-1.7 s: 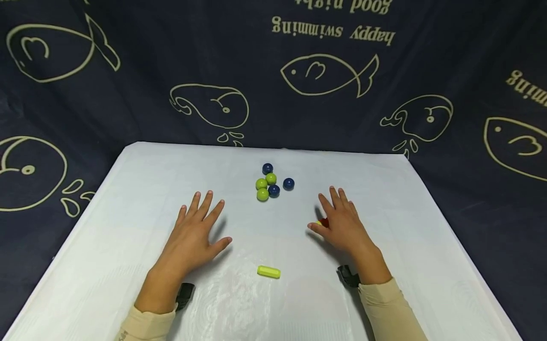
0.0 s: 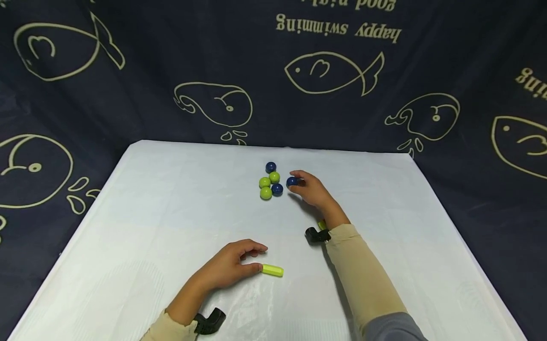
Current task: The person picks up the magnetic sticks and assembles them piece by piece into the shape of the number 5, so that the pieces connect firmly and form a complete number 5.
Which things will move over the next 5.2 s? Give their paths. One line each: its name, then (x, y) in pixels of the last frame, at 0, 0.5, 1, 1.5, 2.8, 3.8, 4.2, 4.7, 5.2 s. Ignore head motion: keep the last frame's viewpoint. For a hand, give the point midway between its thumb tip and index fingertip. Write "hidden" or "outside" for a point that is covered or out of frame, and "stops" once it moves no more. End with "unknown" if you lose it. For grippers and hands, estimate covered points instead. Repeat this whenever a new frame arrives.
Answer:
yellow-green magnetic stick: (272, 271) (272, 271) (271, 266) (269, 260) (271, 239) stops
blue magnetic ball: (292, 183) (293, 184) (293, 187) (299, 190) (291, 236) stops
left hand: (265, 261) (268, 267) (266, 267) (265, 260) (267, 241) (267, 241) (265, 240) (256, 218) (271, 191)
right hand: (290, 180) (290, 182) (292, 185) (299, 188) (291, 238) stops

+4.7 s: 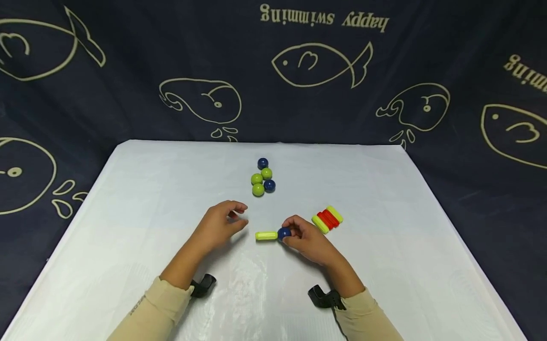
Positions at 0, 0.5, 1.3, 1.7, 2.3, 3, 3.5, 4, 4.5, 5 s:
blue magnetic ball: (269, 186) (269, 186) (271, 187) (274, 186) (260, 196) (241, 223) (242, 232) (245, 235) stops
left hand: (248, 216) (263, 188) (276, 187) (280, 187) (262, 196) (244, 223) (246, 233) (249, 237) stops

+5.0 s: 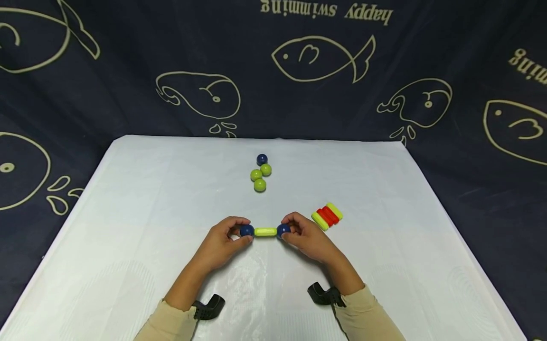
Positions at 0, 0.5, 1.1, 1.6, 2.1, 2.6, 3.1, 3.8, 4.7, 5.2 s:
yellow-green magnetic stick: (266, 232) (266, 230) (267, 226) (264, 219) stops
blue magnetic ball: (284, 231) (284, 229) (284, 225) (282, 219) stops
blue magnetic ball: (247, 231) (247, 230) (249, 226) (249, 221) stops
yellow-green magnetic stick: (320, 221) (320, 221) (320, 221) (319, 220) (318, 220) (308, 229) (303, 227) (259, 241) (251, 234) (250, 235)
left hand: (251, 233) (250, 231) (248, 229) (247, 226) (247, 219) stops
right hand: (282, 232) (283, 230) (286, 226) (306, 217) (317, 224) (308, 232) (305, 228) (258, 238) (253, 234) (252, 234)

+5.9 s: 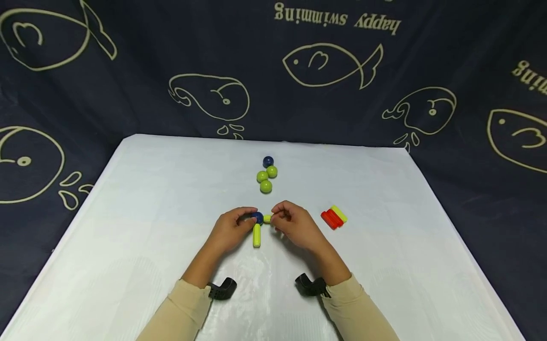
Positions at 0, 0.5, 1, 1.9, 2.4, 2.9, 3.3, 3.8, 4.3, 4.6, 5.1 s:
green magnetic ball: (266, 187) (266, 187) (265, 186) (265, 191) (269, 194) (274, 227) (271, 243) (265, 249) (260, 255) stops
right hand: (272, 218) (274, 190) (266, 184) (264, 189) (269, 194) (276, 229) (271, 245) (267, 253) (261, 258) stops

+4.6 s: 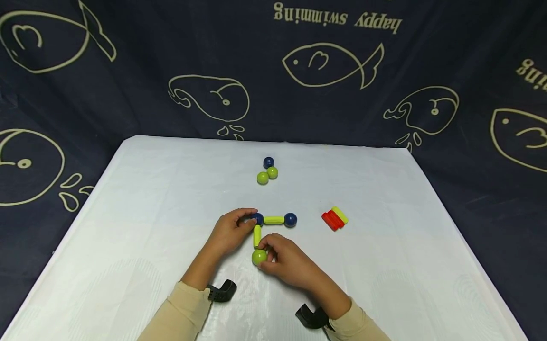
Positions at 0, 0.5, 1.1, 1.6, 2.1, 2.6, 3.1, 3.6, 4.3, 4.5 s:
red magnetic stick: (330, 222) (330, 222) (330, 222) (330, 222) (330, 222) (331, 224) (326, 227) (321, 233) (299, 246) (296, 247)
left hand: (256, 217) (256, 217) (256, 217) (256, 217) (250, 218) (252, 241) (259, 251) (258, 252) stops
right hand: (260, 260) (259, 259) (273, 246) (324, 224) (330, 226) (329, 225) (324, 229) (320, 235) (298, 247) (294, 249)

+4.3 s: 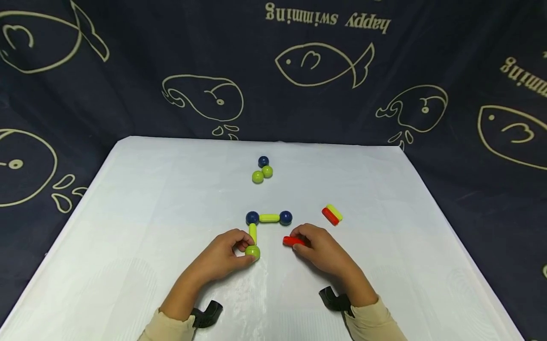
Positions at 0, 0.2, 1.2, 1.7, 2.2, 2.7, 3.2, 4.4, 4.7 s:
red magnetic stick: (294, 242) (290, 244) (274, 253) stops
right hand: (293, 245) (289, 246) (272, 255) (272, 255) (273, 256) (273, 253) (276, 247) (260, 174) (256, 177)

